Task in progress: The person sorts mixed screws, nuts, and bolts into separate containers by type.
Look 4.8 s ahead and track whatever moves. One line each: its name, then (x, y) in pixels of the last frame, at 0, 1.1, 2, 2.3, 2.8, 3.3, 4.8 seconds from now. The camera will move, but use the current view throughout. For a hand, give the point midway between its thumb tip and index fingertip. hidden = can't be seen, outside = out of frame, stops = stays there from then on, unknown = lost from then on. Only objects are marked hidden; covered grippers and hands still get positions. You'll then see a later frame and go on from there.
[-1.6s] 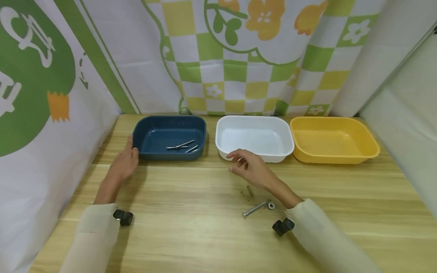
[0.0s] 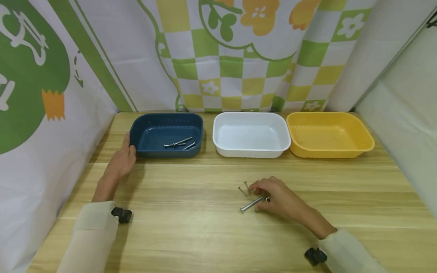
long silver bolt: (252, 204) (248, 199) (230, 158) (224, 152) (206, 145) (188, 144) (185, 144)
right hand: (254, 199) (250, 198) (233, 160) (226, 153) (210, 146) (194, 143) (207, 138)

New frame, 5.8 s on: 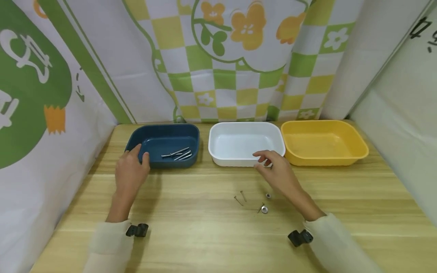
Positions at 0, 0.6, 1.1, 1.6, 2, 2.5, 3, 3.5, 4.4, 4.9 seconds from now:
thin brass screw: (243, 196) (243, 196) (243, 196) (243, 196) (243, 196) (243, 196) (243, 196) (243, 196) (247, 161) (248, 150)
left hand: (147, 149) (182, 143) (207, 141) (215, 146) stops
right hand: (257, 160) (273, 184) (273, 195) (258, 193) (249, 190) (244, 193) (244, 195) (245, 196) (249, 162) (250, 150)

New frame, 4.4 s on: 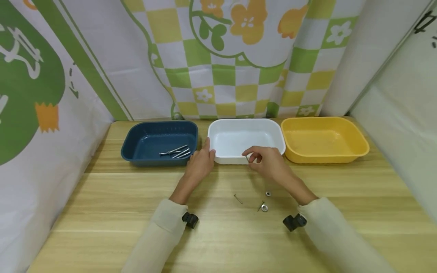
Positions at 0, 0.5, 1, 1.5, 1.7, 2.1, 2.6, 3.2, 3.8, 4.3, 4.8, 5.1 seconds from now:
thin brass screw: (247, 159) (248, 148) (244, 149) (230, 152) hidden hidden hidden hidden hidden hidden hidden hidden
thin brass screw: (238, 199) (238, 199) (238, 199) (238, 199) (238, 199) (238, 199) (238, 199) (238, 199) (238, 199) (239, 198) (236, 199) (237, 186)
right hand: (249, 160) (249, 148) (249, 147) (247, 151) (246, 153) (244, 165) (246, 176) (246, 190) (240, 196) (240, 197) (238, 199) (240, 186)

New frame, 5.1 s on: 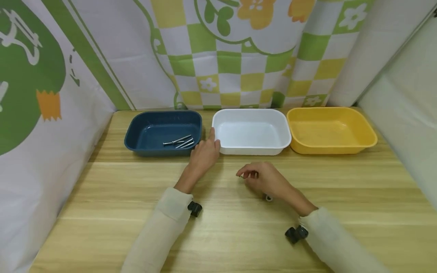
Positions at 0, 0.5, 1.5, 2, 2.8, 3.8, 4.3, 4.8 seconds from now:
thin brass screw: (242, 177) (258, 141) (257, 142) hidden hidden hidden hidden hidden
right hand: (244, 177) (261, 141) (263, 137) (264, 137) (267, 152) (267, 188) (266, 192) (264, 192)

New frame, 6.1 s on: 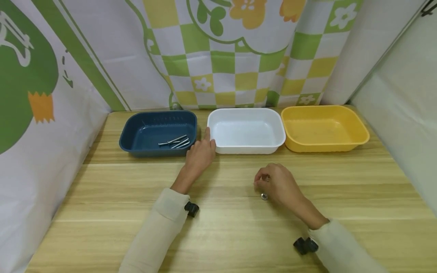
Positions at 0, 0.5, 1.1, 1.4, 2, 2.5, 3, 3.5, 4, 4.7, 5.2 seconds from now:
short dark screw: (256, 184) (253, 159) (254, 142) (254, 137) (253, 136) (254, 142) stops
left hand: (214, 132) (214, 132) (214, 133) (214, 133) (214, 133) (214, 133) (213, 131) (226, 139) (257, 161) (250, 182) (259, 191)
right hand: (258, 183) (256, 160) (256, 143) (256, 137) (255, 137) (258, 135) (267, 134) (295, 128) (342, 127) (371, 128) (367, 131)

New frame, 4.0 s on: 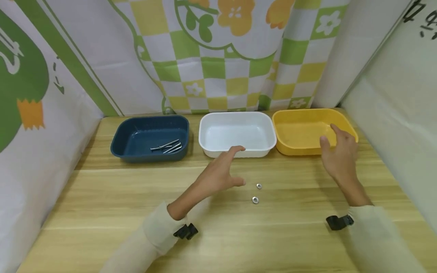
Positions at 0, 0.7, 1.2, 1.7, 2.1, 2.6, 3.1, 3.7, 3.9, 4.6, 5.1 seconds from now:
large silver nut: (255, 199) (255, 199) (255, 199) (255, 199) (256, 199) (257, 190) (271, 166) (284, 142) (288, 138) hidden hidden
left hand: (248, 165) (241, 186) (250, 195) (257, 198) (258, 200) (261, 192) (274, 167) (287, 143) (292, 139) (301, 137) (301, 138)
right hand: (330, 130) (359, 131) (355, 134) stops

